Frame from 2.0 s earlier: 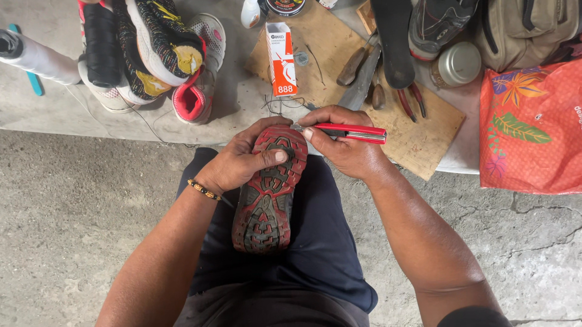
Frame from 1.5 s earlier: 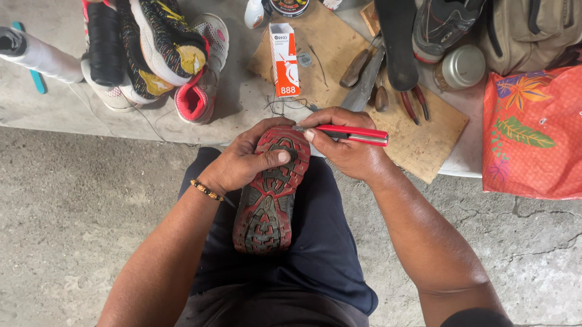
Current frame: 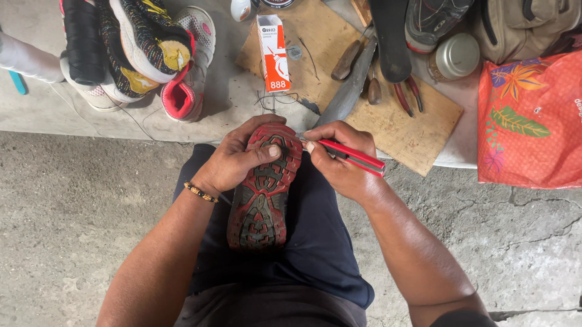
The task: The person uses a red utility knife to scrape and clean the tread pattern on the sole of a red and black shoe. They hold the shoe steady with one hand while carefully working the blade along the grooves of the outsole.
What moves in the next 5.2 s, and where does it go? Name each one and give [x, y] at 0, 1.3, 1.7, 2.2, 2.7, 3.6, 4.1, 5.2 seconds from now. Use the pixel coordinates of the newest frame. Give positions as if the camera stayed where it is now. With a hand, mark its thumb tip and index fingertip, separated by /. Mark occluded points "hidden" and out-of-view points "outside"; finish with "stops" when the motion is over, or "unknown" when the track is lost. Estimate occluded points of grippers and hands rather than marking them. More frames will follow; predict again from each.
red and black shoe: [265, 187] [266, 187] [265, 188] [265, 189] [263, 198] [221, 254] [265, 195] [279, 208]
red utility knife: [344, 154] [352, 175] [345, 163] [340, 181] [343, 191] [305, 215] [363, 265] [312, 271]
left hand: [280, 151]/[285, 122] [283, 149]/[287, 121] [286, 149]/[289, 120] [286, 150]/[290, 121] [271, 163]/[271, 124] [222, 247]/[222, 193] [222, 230]/[223, 177] [262, 226]/[248, 202]
right hand: [312, 143]/[310, 135] [318, 154]/[318, 149] [314, 147]/[316, 140] [314, 159]/[314, 154] [311, 173]/[312, 165] [280, 211]/[269, 200] [326, 258]/[317, 230] [281, 258]/[281, 250]

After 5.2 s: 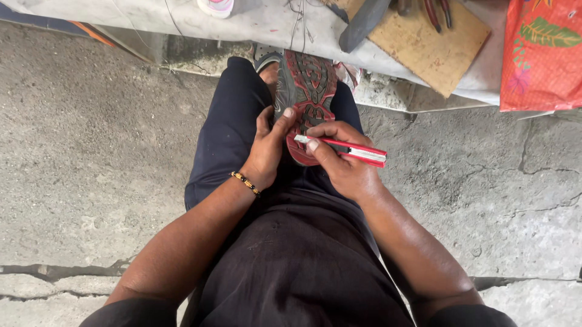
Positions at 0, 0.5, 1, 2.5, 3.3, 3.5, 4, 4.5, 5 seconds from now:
red utility knife: [342, 149] [343, 156] [342, 160] [341, 158] [349, 161] [358, 151] [340, 159] [339, 169] [343, 164]
right hand: [312, 136]/[312, 129] [314, 142]/[315, 136] [314, 147]/[314, 141] [313, 146]/[313, 139] [322, 150]/[319, 142] [322, 134]/[323, 124] [309, 147]/[308, 140] [311, 155]/[310, 152] [313, 153]/[313, 147]

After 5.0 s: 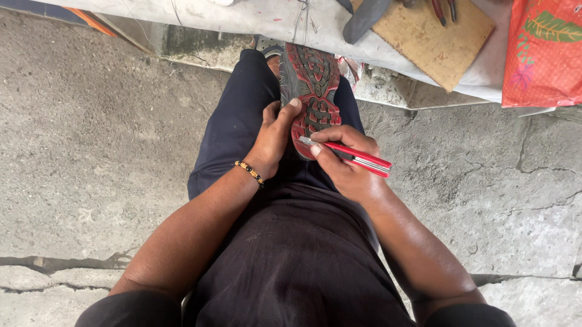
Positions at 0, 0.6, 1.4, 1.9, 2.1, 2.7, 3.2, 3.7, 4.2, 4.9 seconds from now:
red utility knife: [346, 154] [344, 158] [340, 161] [327, 187] [355, 167] [347, 152] [345, 154] [349, 160] [346, 152] [352, 159]
right hand: [316, 143]/[317, 136] [314, 147]/[313, 142] [313, 144]/[311, 139] [308, 159]/[303, 157] [327, 152]/[323, 148] [317, 137]/[316, 129] [313, 144]/[312, 136] [316, 151]/[316, 146] [314, 144]/[312, 137] [318, 153]/[316, 150]

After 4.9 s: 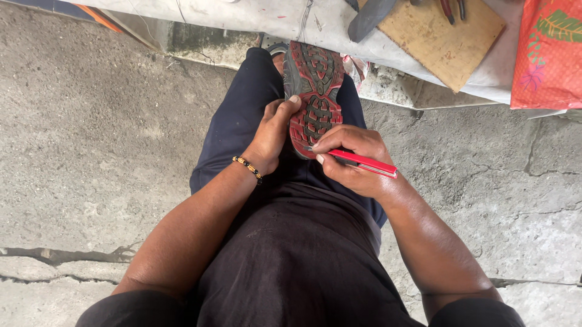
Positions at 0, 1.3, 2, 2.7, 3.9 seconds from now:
red and black shoe: [315, 96] [316, 97] [315, 96] [314, 95] [263, 137]
red utility knife: [353, 160] [347, 159] [349, 151] [348, 153] [324, 91]
left hand: [300, 93]/[291, 98] [303, 94]/[293, 98] [303, 90]/[291, 96] [302, 90]/[291, 95] [229, 69]/[230, 70]
right hand: [319, 152]/[317, 150] [314, 148]/[313, 143] [315, 143]/[314, 136] [315, 145]/[312, 139] [297, 85]/[294, 76]

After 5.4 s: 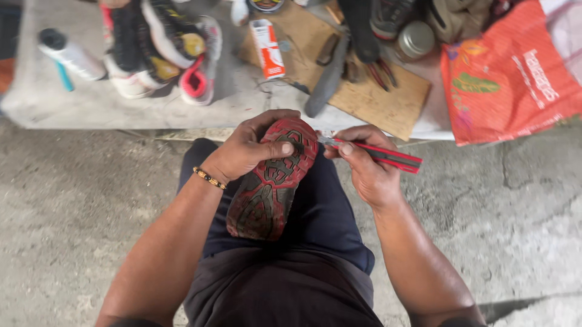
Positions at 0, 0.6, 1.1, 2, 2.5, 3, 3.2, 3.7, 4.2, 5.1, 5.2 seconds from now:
red utility knife: [370, 153] [364, 155] [362, 158] [362, 170] [374, 176] [363, 170] [359, 180] [373, 168] [366, 168] stops
left hand: [296, 154]/[300, 118] [306, 156]/[308, 139] [304, 166]/[308, 140] [306, 161]/[310, 141] [310, 161]/[314, 139] [312, 164]/[315, 143] [313, 163]/[315, 144] [311, 160]/[316, 141] [310, 162]/[314, 142] [313, 163]/[316, 144] [314, 164]/[316, 144]
right hand: [343, 147]/[342, 136] [334, 148]/[334, 139] [335, 147]/[334, 140] [337, 160]/[336, 154] [344, 162]/[343, 158] [339, 156]/[340, 150] [340, 160]/[337, 157] [345, 156]/[342, 153] [337, 158]/[336, 153] [342, 158]/[343, 152] [343, 156]/[343, 151]

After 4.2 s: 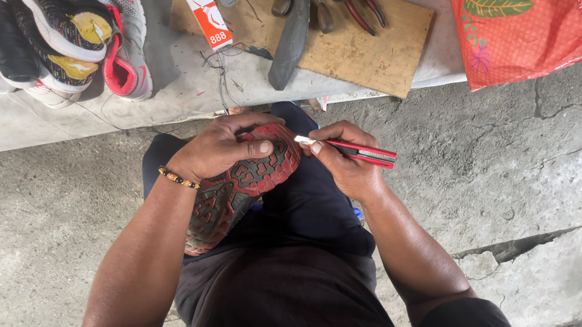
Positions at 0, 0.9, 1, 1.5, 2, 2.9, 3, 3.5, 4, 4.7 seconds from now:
red utility knife: [347, 150] [348, 156] [346, 156] [339, 168] [336, 193] [348, 151] [349, 150] [351, 169] [354, 163] [334, 177]
left hand: [276, 152]/[281, 123] [280, 154]/[285, 125] [281, 154]/[284, 125] [284, 154]/[287, 125] [287, 161]/[290, 133] [277, 147]/[284, 119] [277, 148]/[285, 118] [274, 149]/[281, 121] [277, 145]/[284, 117] [279, 144]/[284, 117]
right hand: [310, 142]/[308, 135] [314, 142]/[315, 134] [314, 140]/[314, 134] [311, 145]/[307, 142] [315, 166]/[312, 164] [311, 144]/[312, 135] [311, 144]/[311, 136] [314, 159]/[314, 151] [318, 147]/[318, 139] [310, 151]/[306, 147]

